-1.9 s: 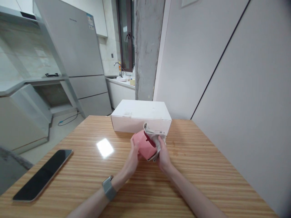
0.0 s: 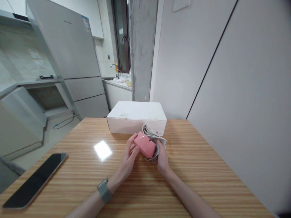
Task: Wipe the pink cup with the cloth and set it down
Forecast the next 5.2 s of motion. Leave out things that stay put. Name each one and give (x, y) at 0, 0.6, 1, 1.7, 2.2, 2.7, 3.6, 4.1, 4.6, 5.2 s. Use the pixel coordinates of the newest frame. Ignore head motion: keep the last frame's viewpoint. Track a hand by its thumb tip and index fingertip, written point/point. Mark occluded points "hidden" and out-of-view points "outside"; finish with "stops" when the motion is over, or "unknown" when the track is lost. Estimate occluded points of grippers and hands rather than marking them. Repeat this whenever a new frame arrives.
pink faceted ceramic cup: (145, 145) (143, 145) (142, 146) (140, 143) (138, 143) (142, 146) (138, 147) (132, 139) (137, 142) (142, 150)
folded light gray cloth: (156, 140) (154, 138) (154, 138) (154, 138) (153, 138) (155, 137) (151, 140) (145, 146) (150, 146) (152, 141)
left hand: (141, 148)/(136, 134) (146, 155)/(136, 134) (147, 157)/(135, 134) (134, 142)/(136, 135) (137, 143)/(140, 136) (132, 138)/(145, 143) (136, 147)/(142, 143) (134, 142)/(129, 133) (142, 154)/(131, 131) (146, 162)/(137, 137)
right hand: (157, 139)/(151, 135) (157, 138)/(151, 134) (158, 139)/(153, 135) (155, 138)/(147, 136) (152, 146)/(149, 144) (157, 138)/(152, 140) (152, 139)/(145, 137) (146, 144)/(141, 143) (151, 141)/(145, 141) (152, 145)/(147, 141)

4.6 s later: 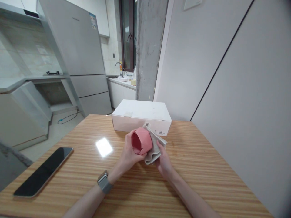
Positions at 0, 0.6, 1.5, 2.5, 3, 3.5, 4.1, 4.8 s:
pink faceted ceramic cup: (141, 141) (147, 149) (148, 151) (138, 142) (133, 138) (139, 142) (142, 148) (146, 149)
folded light gray cloth: (154, 145) (156, 140) (154, 141) (139, 150) (143, 148) (154, 142) (156, 147) (200, 188)
left hand: (146, 153)/(136, 130) (151, 161)/(142, 136) (153, 161)/(142, 137) unknown
right hand: (156, 140)/(149, 141) (157, 145)/(152, 141) (156, 147)/(149, 140) (143, 167)/(134, 155) (144, 167)/(139, 155) (153, 152)/(148, 142) (161, 142)/(155, 139) (201, 164)/(192, 170)

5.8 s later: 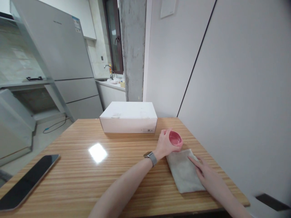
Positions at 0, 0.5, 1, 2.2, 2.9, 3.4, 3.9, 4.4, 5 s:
left hand: (183, 148)/(174, 128) (173, 146)/(170, 132) (129, 175)/(130, 179) (126, 179)/(126, 185) stops
right hand: (198, 167)/(189, 157) (193, 162)/(190, 153) (140, 177)/(141, 186) stops

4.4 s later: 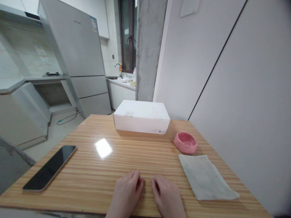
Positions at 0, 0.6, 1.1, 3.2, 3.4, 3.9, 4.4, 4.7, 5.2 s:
pink faceted ceramic cup: (186, 142) (186, 142) (186, 142) (116, 135) stops
folded light gray cloth: (204, 177) (204, 177) (204, 177) (204, 177) (207, 178) (152, 175) (107, 172) (103, 169) (97, 173)
left hand: (139, 178)/(139, 184) (139, 178)/(139, 184) (161, 166)/(159, 166) (122, 141)/(109, 128) (120, 149)/(111, 136) (142, 195)/(146, 179) (93, 171)/(100, 161) (101, 169)/(105, 160) (136, 177)/(136, 184)
right hand: (154, 179)/(154, 189) (154, 180)/(154, 189) (155, 181)/(152, 185) (177, 181)/(175, 183) (190, 189)/(193, 182) unknown

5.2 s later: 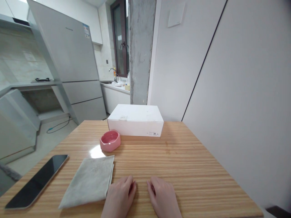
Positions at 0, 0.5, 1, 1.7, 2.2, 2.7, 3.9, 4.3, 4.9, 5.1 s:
pink faceted ceramic cup: (110, 140) (110, 140) (110, 140) (110, 140) (110, 140) (110, 140) (110, 140) (110, 140) (122, 140) (143, 142)
left hand: (132, 181)/(132, 189) (132, 181)/(132, 188) (132, 180)/(132, 188) (132, 181)/(133, 188) (132, 181)/(132, 188) (132, 181)/(132, 188) (132, 180)/(132, 187) (129, 164)/(126, 160) (128, 140)/(118, 131) (147, 145)/(138, 131)

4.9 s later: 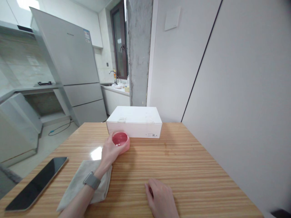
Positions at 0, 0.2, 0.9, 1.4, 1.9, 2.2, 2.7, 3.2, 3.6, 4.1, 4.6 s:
pink faceted ceramic cup: (120, 142) (141, 144) (179, 150) (175, 149) stops
folded light gray cloth: (88, 183) (88, 183) (88, 183) (88, 183) (88, 183) (90, 181) (154, 187) (188, 183) (191, 184) stops
left hand: (126, 141)/(117, 133) (145, 146)/(136, 132) (188, 154)/(174, 137) (182, 162)/(170, 141) (93, 203)/(106, 180) (96, 192)/(103, 180) unknown
right hand: (148, 182)/(149, 193) (149, 183)/(149, 193) (151, 189)/(147, 189) (151, 189)/(148, 191) (149, 183)/(148, 193) (147, 183)/(149, 194) (164, 172)/(159, 174) (195, 174)/(193, 177) (207, 168)/(206, 163) (145, 181)/(143, 189) (146, 183)/(143, 190)

